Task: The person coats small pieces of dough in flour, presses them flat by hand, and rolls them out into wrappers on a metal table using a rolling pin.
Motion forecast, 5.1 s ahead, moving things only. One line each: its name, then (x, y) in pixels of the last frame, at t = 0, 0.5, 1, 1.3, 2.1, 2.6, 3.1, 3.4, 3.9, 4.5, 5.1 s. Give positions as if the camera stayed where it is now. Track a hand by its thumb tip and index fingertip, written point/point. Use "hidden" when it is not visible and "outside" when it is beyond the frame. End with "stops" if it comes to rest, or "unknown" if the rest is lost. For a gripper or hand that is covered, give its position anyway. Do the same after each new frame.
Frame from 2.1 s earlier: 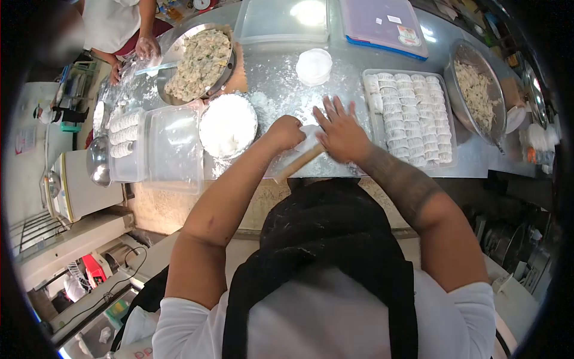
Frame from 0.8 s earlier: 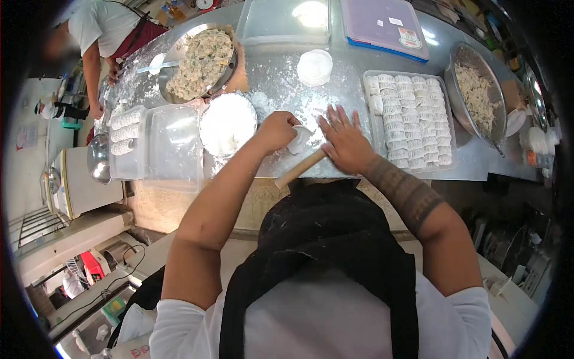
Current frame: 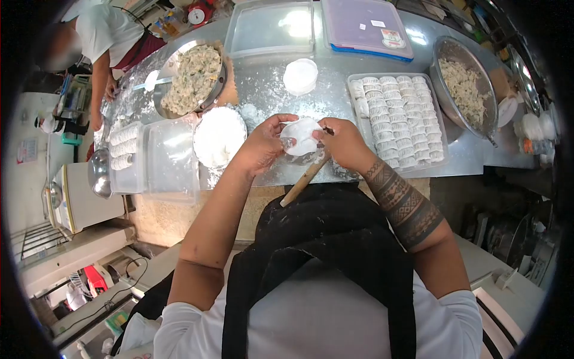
wooden rolling pin: (307, 177) (307, 177) (297, 167) (288, 152) (289, 166) (295, 176) (299, 180) (296, 176) (304, 185) (305, 178) (303, 174)
white dough wrapper: (300, 136) (306, 138) (299, 141) (298, 136) (290, 145) (289, 150) (291, 156) (295, 156) (292, 157) (311, 85) (300, 75)
left hand: (297, 143)/(296, 120) (292, 143)/(289, 132) (289, 142)/(289, 133) (288, 140)/(291, 130) (279, 138)/(282, 131) (284, 144)/(277, 137) (285, 156)/(279, 141) (292, 159)/(285, 149) (285, 159)/(277, 151) (298, 82)/(300, 74) (266, 132)/(264, 125)
right hand: (314, 135)/(315, 133) (323, 140)/(321, 126) (318, 139)/(311, 114) (293, 114)/(284, 88) (299, 139)/(296, 111) (310, 156)/(304, 127) (318, 161)/(315, 134) (311, 154)/(303, 129) (321, 170)/(319, 141) (319, 172)/(322, 147) (320, 170)/(324, 145)

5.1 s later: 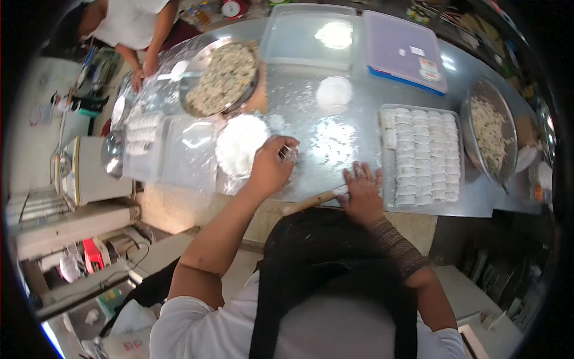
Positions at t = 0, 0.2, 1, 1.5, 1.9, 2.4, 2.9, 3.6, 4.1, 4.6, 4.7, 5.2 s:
wooden rolling pin: (322, 197) (323, 186) (319, 186) (318, 186) (318, 186) (321, 186) (334, 186) (333, 184) (325, 188) (327, 187) (325, 185) (325, 190)
left hand: (294, 151)/(292, 143) (231, 138)/(228, 126) (250, 145)/(255, 138) (252, 138)/(253, 129) (246, 141)/(252, 136) (251, 139)/(243, 127) (321, 163)/(315, 151) (350, 145)/(347, 121) (323, 162)/(321, 152) (319, 159)/(331, 144) (319, 162)/(331, 150) (324, 165)/(318, 159)
right hand: (339, 194)/(347, 170) (342, 189)/(350, 167) (342, 188)/(351, 169) (342, 188)/(351, 170) (342, 189)/(352, 170) (342, 191)/(350, 170) (343, 191)/(351, 170) (343, 189)/(349, 171) (351, 184)/(348, 175) (351, 185)/(350, 178) (350, 184)/(349, 177) (347, 188)/(345, 169)

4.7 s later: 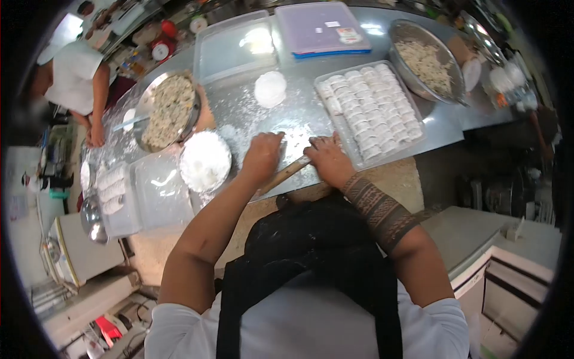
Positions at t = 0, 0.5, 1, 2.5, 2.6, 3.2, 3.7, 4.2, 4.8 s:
wooden rolling pin: (291, 170) (292, 174) (292, 174) (275, 167) (290, 181) (289, 181) (290, 183) (286, 180) (280, 177)
small white dough piece: (286, 155) (288, 157) (291, 157) (274, 153) (280, 155) (280, 156) (280, 158) (280, 160) (274, 157)
left hand: (276, 150)/(283, 135) (283, 153)/(275, 150) (292, 156)/(284, 152) (268, 154)/(270, 145) (271, 159)/(273, 152) (271, 164)/(271, 158) (271, 166)/(273, 157) (269, 164)/(272, 158) (263, 162)/(262, 155)
right hand: (313, 159)/(309, 154) (311, 164)/(303, 148) (310, 168)/(304, 144) (277, 138)/(270, 113) (299, 161)/(291, 136) (304, 164)/(294, 140) (300, 162)/(290, 137) unknown

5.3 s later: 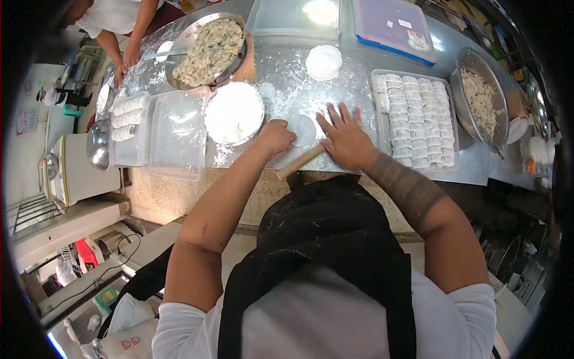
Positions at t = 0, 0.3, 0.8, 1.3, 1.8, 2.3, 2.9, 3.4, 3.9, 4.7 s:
wooden rolling pin: (307, 158) (301, 143) (303, 140) (318, 164) (319, 163) (316, 161) (315, 159) (315, 159) (319, 158) (325, 157)
small white dough piece: (302, 130) (299, 126) (296, 126) (332, 52) (325, 61) stops
left hand: (289, 138)/(288, 137) (292, 123)/(288, 117) (293, 131)/(286, 124) (328, 44)/(328, 40) (294, 112)/(297, 105) (229, 105)/(231, 96) (230, 109)/(235, 99) (239, 109)/(242, 97) (236, 113)/(238, 102) (315, 127)/(310, 114)
right hand: (324, 140)/(321, 113) (308, 115)/(306, 89) (302, 116)/(299, 90) (334, 160)/(337, 135) stops

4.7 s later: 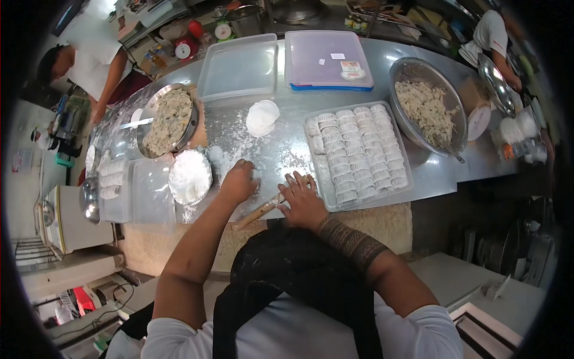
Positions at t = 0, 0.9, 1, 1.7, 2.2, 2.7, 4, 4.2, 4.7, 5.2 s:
wooden rolling pin: (268, 206) (264, 205) (263, 207) (265, 206) (263, 206) (263, 208) (260, 215) (250, 195) stops
left hand: (257, 180)/(252, 170) (260, 183)/(257, 172) (261, 183)/(257, 168) (260, 156)/(255, 141) (259, 170)/(256, 158) (263, 171)/(257, 164) (252, 188)/(254, 183) (248, 186)/(250, 176) (244, 189)/(247, 180) (244, 187)/(248, 181)
right hand: (279, 206)/(281, 185) (280, 205)/(283, 183) (279, 204)/(282, 183) (280, 204)/(282, 184) (278, 204)/(281, 184) (279, 204)/(281, 183) (273, 195)/(269, 171) (246, 167)/(243, 143) (250, 169)/(244, 148) (251, 171)/(246, 150)

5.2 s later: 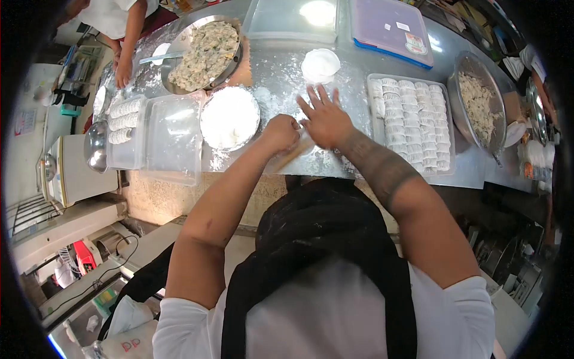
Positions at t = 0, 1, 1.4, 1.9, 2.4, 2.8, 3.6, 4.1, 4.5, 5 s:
wooden rolling pin: (300, 150) (297, 151) (304, 167) (307, 172) (313, 168) (312, 167) (309, 158) stops
small white dough piece: (303, 135) (297, 136) (298, 140) (298, 130) (322, 61) stops
left hand: (291, 137)/(295, 131) (288, 140)/(288, 132) (290, 144)/(290, 138) (297, 127)/(298, 120) (304, 64)/(299, 55) (218, 107)/(218, 97) (230, 131)/(229, 119) (223, 130)/(226, 117) (226, 123)/(225, 109) (226, 128)/(230, 115)
right hand: (304, 120)/(301, 97) (303, 120)/(299, 95) (325, 152)/(323, 125) (326, 160)/(331, 130) (331, 166)/(337, 137) (330, 165)/(336, 137) (333, 159)/(340, 137) stops

